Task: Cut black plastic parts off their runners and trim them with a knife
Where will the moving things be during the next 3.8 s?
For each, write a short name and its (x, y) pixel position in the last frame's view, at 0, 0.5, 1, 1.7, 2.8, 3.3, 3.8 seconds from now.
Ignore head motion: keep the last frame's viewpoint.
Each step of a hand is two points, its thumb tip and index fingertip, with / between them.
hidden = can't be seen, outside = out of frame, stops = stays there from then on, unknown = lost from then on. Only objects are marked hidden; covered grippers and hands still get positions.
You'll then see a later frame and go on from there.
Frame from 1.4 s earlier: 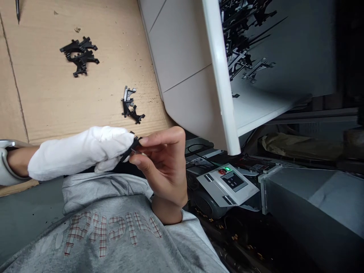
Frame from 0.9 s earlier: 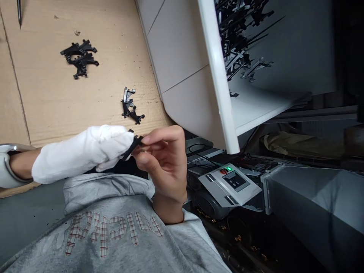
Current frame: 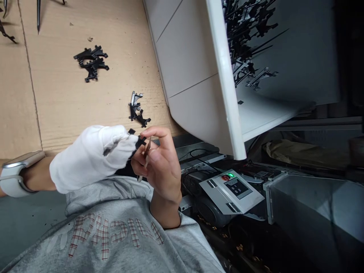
utility knife: (147, 154) (147, 156) (150, 157) (148, 163) (157, 157) (155, 156) (154, 158)
black plastic part: (138, 141) (138, 140) (139, 142) (142, 134) (146, 151) (145, 144) (146, 148)
left hand: (128, 133)/(115, 152) (129, 135)/(119, 152) (122, 139)/(115, 156) unknown
right hand: (143, 147)/(145, 137) (148, 147)/(147, 138) (137, 143)/(138, 146) (146, 133)/(152, 142) (152, 161)/(151, 145) (148, 161)/(155, 143) (147, 161)/(156, 147)

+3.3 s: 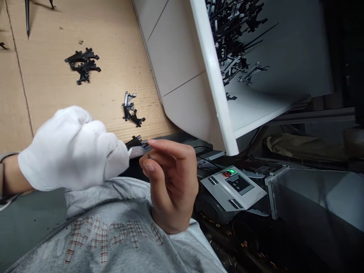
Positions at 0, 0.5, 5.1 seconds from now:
left hand: (115, 139)/(100, 156) (120, 147)/(95, 159) unknown
right hand: (141, 160)/(146, 142) (139, 160)/(147, 146) (142, 142)/(140, 133)

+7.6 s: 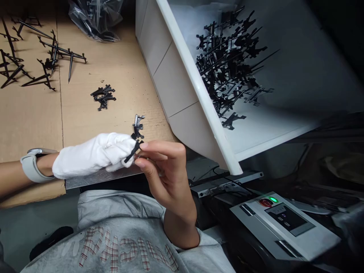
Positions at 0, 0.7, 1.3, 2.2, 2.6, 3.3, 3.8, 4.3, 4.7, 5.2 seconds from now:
left hand: (132, 148)/(118, 163) (139, 150)/(117, 165) (141, 151)/(116, 166) (150, 149)/(116, 164) (137, 149)/(116, 162) (138, 150)/(119, 160) (140, 151)/(119, 161) (137, 152)/(122, 162) (140, 152)/(120, 162) (143, 152)/(119, 160)
right hand: (134, 160)/(136, 146) (133, 161)/(136, 150) (133, 168)/(141, 152) (132, 164)/(139, 151) (131, 163)/(138, 152) (128, 164)/(138, 154) (132, 161)/(139, 156) (132, 165)/(141, 153) stops

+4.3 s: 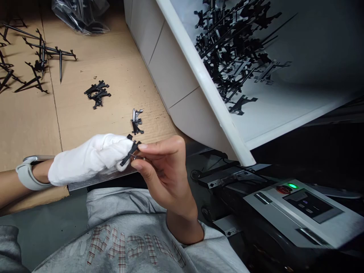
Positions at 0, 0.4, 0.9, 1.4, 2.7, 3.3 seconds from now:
utility knife: (139, 158) (140, 157) (139, 158) (140, 159) (148, 160) (141, 157)
right hand: (129, 164)/(135, 151) (126, 161)/(133, 154) (126, 163)/(134, 153) (133, 162)/(140, 149) (147, 148)/(152, 152) (139, 166)/(136, 157)

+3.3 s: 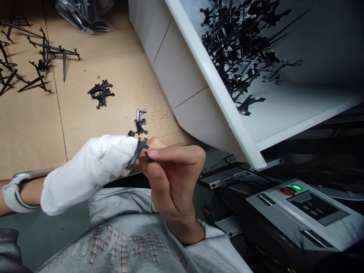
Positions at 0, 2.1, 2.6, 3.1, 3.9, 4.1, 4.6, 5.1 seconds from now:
utility knife: (148, 159) (153, 172) (154, 173) (156, 167) (153, 168) (154, 168) (143, 154) (153, 156)
black plastic part: (138, 151) (138, 153) (139, 153) (139, 152) (138, 151) (139, 151) (139, 156) (140, 160)
right hand: (146, 167)/(145, 159) (119, 166)/(126, 161) (118, 166)/(132, 167) (118, 174)/(144, 165) (114, 179)/(138, 163) (119, 171)/(139, 166) (138, 165)/(133, 157) (124, 164)/(153, 157)

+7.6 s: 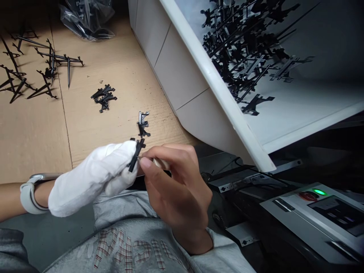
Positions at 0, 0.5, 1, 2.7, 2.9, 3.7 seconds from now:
utility knife: (156, 163) (160, 163) (164, 170) (169, 163) (174, 156) (153, 152)
black plastic part: hidden (138, 157) (148, 157) hidden hidden hidden
right hand: (151, 158)/(130, 163) (159, 161)/(134, 170) (156, 157)/(167, 150) (163, 142)/(168, 135) (169, 136)/(176, 126) (150, 131)/(154, 118)

